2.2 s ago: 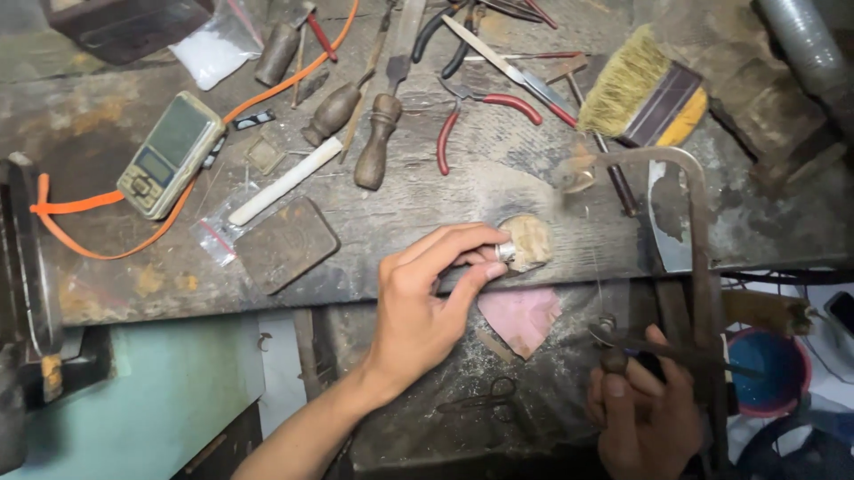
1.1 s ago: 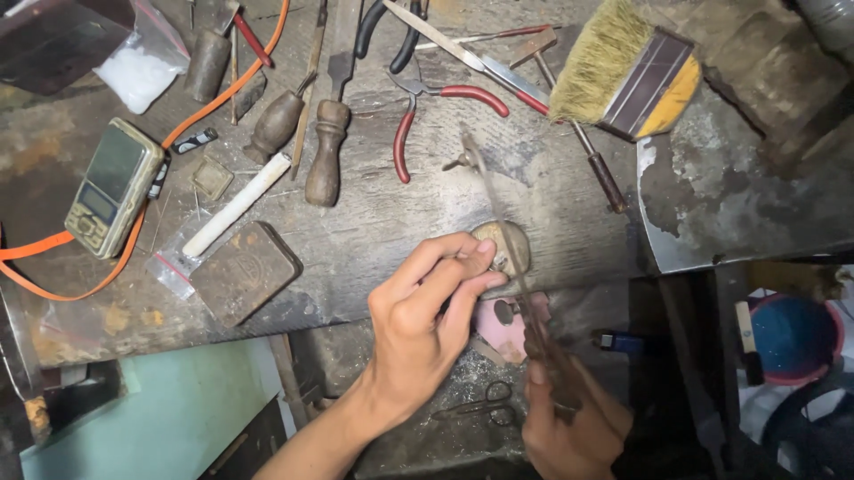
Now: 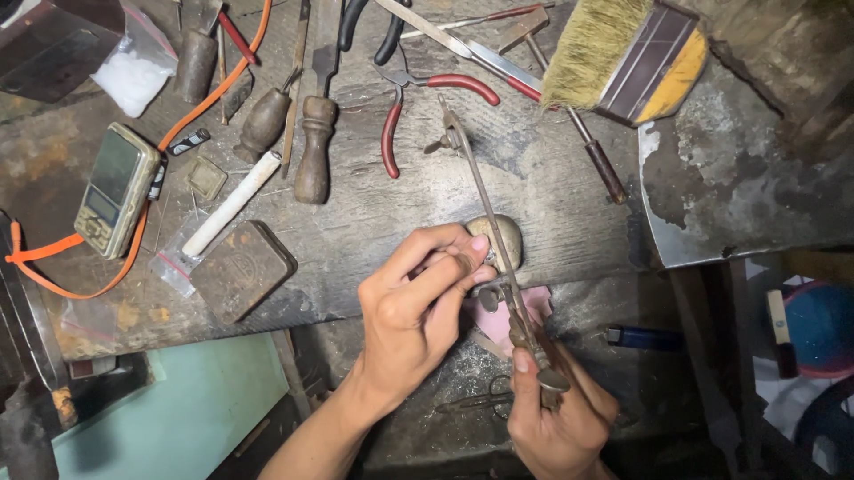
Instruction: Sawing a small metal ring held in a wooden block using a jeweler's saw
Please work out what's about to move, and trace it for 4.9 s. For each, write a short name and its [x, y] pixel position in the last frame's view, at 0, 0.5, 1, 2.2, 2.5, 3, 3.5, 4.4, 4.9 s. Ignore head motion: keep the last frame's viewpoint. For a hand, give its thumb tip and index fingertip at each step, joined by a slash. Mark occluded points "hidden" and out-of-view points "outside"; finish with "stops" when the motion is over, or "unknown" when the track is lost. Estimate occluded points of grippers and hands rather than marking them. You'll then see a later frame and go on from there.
jeweler's saw: [504, 260] [506, 258] [500, 261] [558, 289] [512, 275] [498, 259] [498, 260] [534, 322] [680, 281]
small silver ring: [490, 259] [489, 257] [491, 254] [478, 255] [488, 258] [489, 256] [491, 255] [493, 252] [457, 256]
left hand: [481, 262]/[485, 251] [478, 261]/[484, 253] [479, 261]/[484, 252] [495, 258]/[478, 258] [486, 269]/[483, 249] [478, 262]/[483, 250] [478, 264]/[485, 248] [485, 262]/[487, 250] [393, 220]/[399, 195]
right hand: [522, 351]/[527, 331] [523, 351]/[530, 323] [527, 357]/[530, 336] [564, 375]/[566, 353] [540, 363]/[545, 348] [528, 353]/[531, 337] [522, 355]/[530, 340] [541, 395]/[538, 378] [626, 357]/[632, 384]

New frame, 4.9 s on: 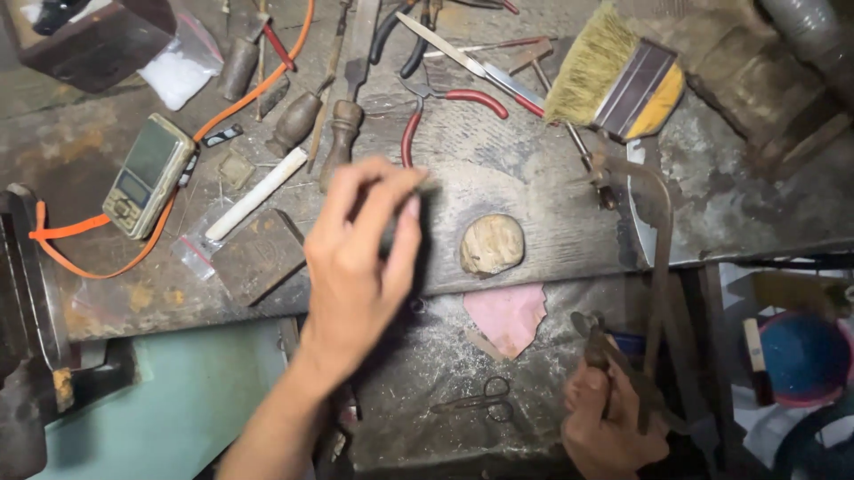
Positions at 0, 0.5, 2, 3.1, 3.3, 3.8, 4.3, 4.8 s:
jeweler's saw: [659, 293] [643, 286] [642, 275] [545, 258] [540, 257] [526, 258] [505, 266] [573, 267]
small silver ring: [464, 243] [432, 244] [438, 255] [484, 250] [485, 249] [487, 249] stops
left hand: [414, 202]/[421, 181] [442, 259]/[429, 233] [436, 270]/[432, 241] [478, 254]/[480, 260] [483, 253]/[482, 255] [483, 249]/[474, 265] [485, 249]/[486, 248] [488, 249]/[489, 250]
right hand: [610, 364]/[615, 391] [588, 360]/[588, 354] [576, 360]/[595, 338] [529, 340]/[529, 320] [526, 339]/[527, 319] [520, 338]/[523, 317] [518, 351]/[528, 336] [544, 363]/[544, 340]

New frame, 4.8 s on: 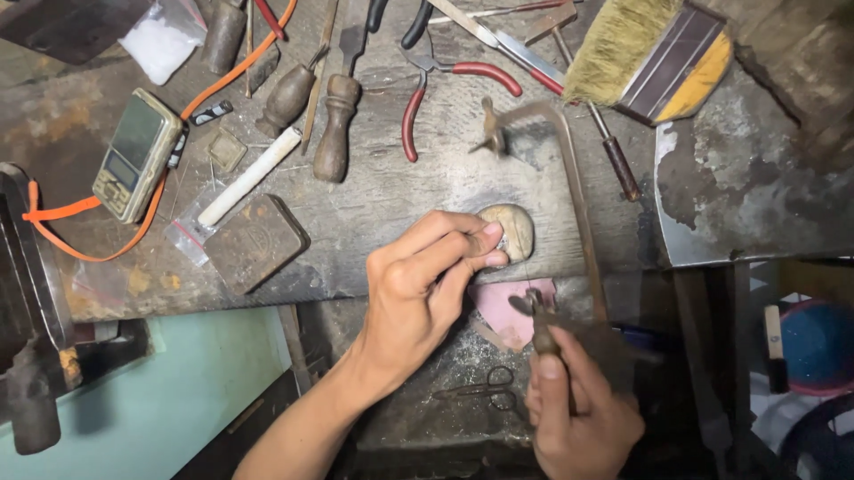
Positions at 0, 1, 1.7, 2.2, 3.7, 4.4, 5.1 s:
jeweler's saw: [588, 260] [590, 305] [549, 262] [559, 248] [587, 250] [623, 296] [688, 183]
small silver ring: [499, 245] [497, 245] [488, 242] [497, 246] [498, 247] [500, 243] [478, 297]
left hand: [494, 247]/[495, 248] [496, 252]/[491, 243] [497, 261]/[484, 251] [489, 256]/[489, 247] [491, 250]/[491, 244] [496, 252]/[490, 253] [453, 299]/[460, 282]
right hand: [551, 361]/[552, 335] [551, 383]/[548, 364] [545, 356]/[547, 338] [543, 345]/[542, 322] [536, 353]/[534, 314] [561, 388]/[554, 368] [498, 305]/[543, 248]

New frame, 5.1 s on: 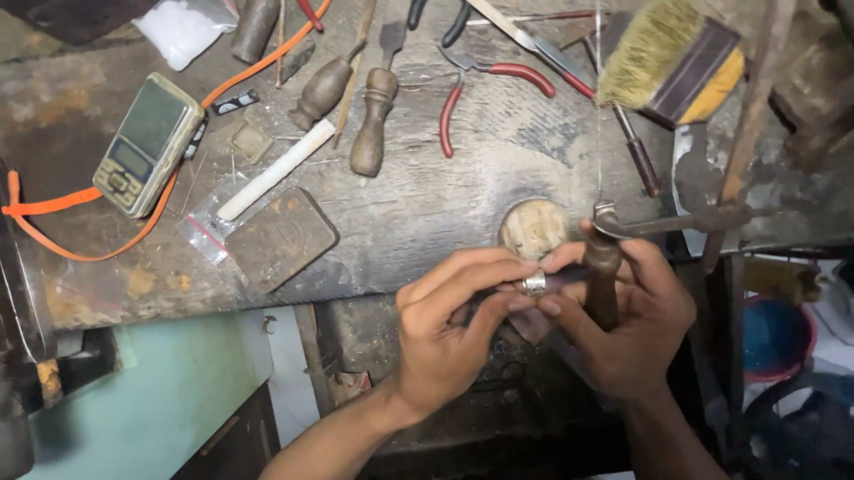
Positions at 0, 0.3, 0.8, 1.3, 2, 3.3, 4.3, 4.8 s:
jeweler's saw: [734, 173] [716, 159] [716, 164] [712, 167] [742, 180] [589, 261] [585, 282] [596, 268]
small silver ring: [534, 284] [526, 274] [531, 275] [528, 272] [532, 268] [554, 232] stops
left hand: [521, 284]/[530, 266] [507, 274]/[519, 254] [513, 277]/[522, 255] [515, 278]/[518, 247] [521, 275]/[528, 254] [539, 242]/[546, 229] [537, 237]/[545, 225] [542, 235]/[546, 224]
right hand: [544, 293]/[588, 237] [537, 289]/[598, 228] [541, 292]/[609, 224] [542, 291]/[607, 225] [593, 275]/[667, 200] [588, 347]/[583, 328] [596, 355]/[589, 344] [594, 348]/[590, 333]

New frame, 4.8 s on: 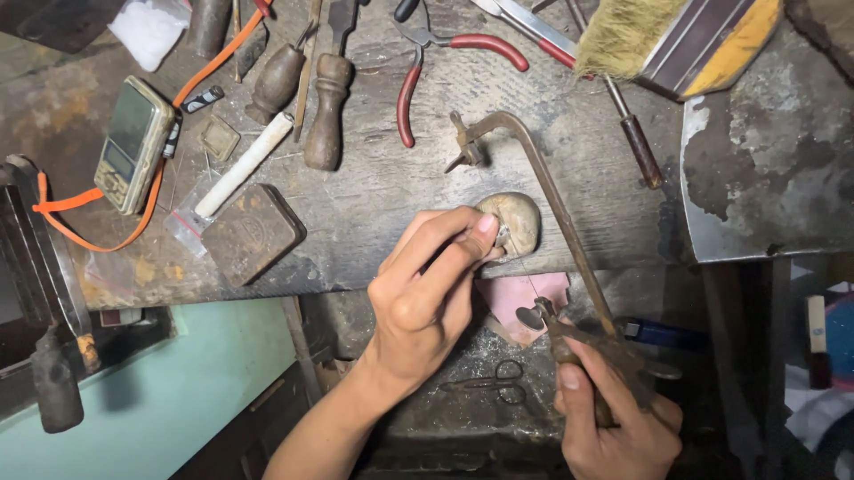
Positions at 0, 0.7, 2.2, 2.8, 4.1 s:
jeweler's saw: [584, 269] [582, 279] [586, 301] [578, 293] [588, 300]
right hand: [574, 360]/[572, 343] [580, 368]/[573, 359] [592, 383]/[586, 369] [584, 376]/[587, 361] [593, 377]/[591, 360]

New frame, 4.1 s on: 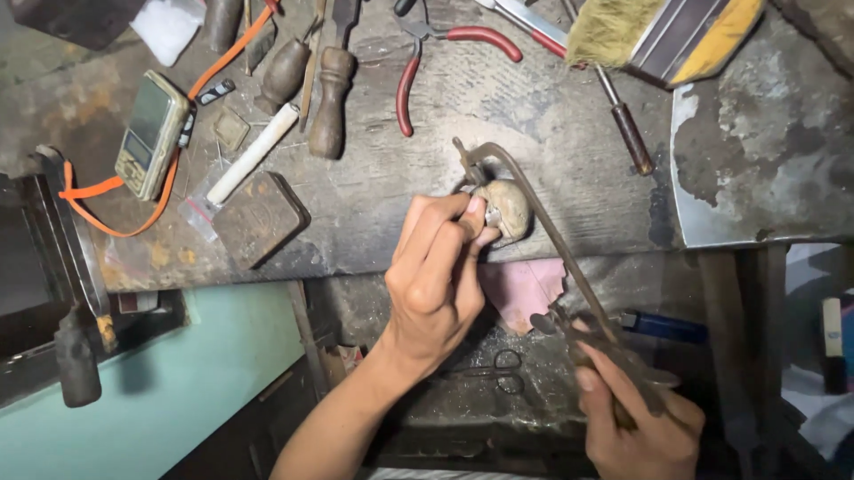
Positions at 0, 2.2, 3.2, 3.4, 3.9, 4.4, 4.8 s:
jeweler's saw: [582, 287] [772, 264] [775, 266] [791, 263] [783, 267] [731, 275] [624, 278]
small silver ring: [491, 216] hidden hidden hidden hidden [387, 250] [387, 250]
left hand: [483, 224]/[480, 228] outside outside outside [373, 134]/[371, 189] [278, 199]/[260, 217] [268, 151]/[245, 159]
right hand: [585, 361]/[583, 345] [669, 334]/[675, 301] [656, 332]/[656, 308] [668, 339]/[665, 309] [666, 346]/[673, 327] [622, 368]/[644, 329] [565, 371]/[581, 343]

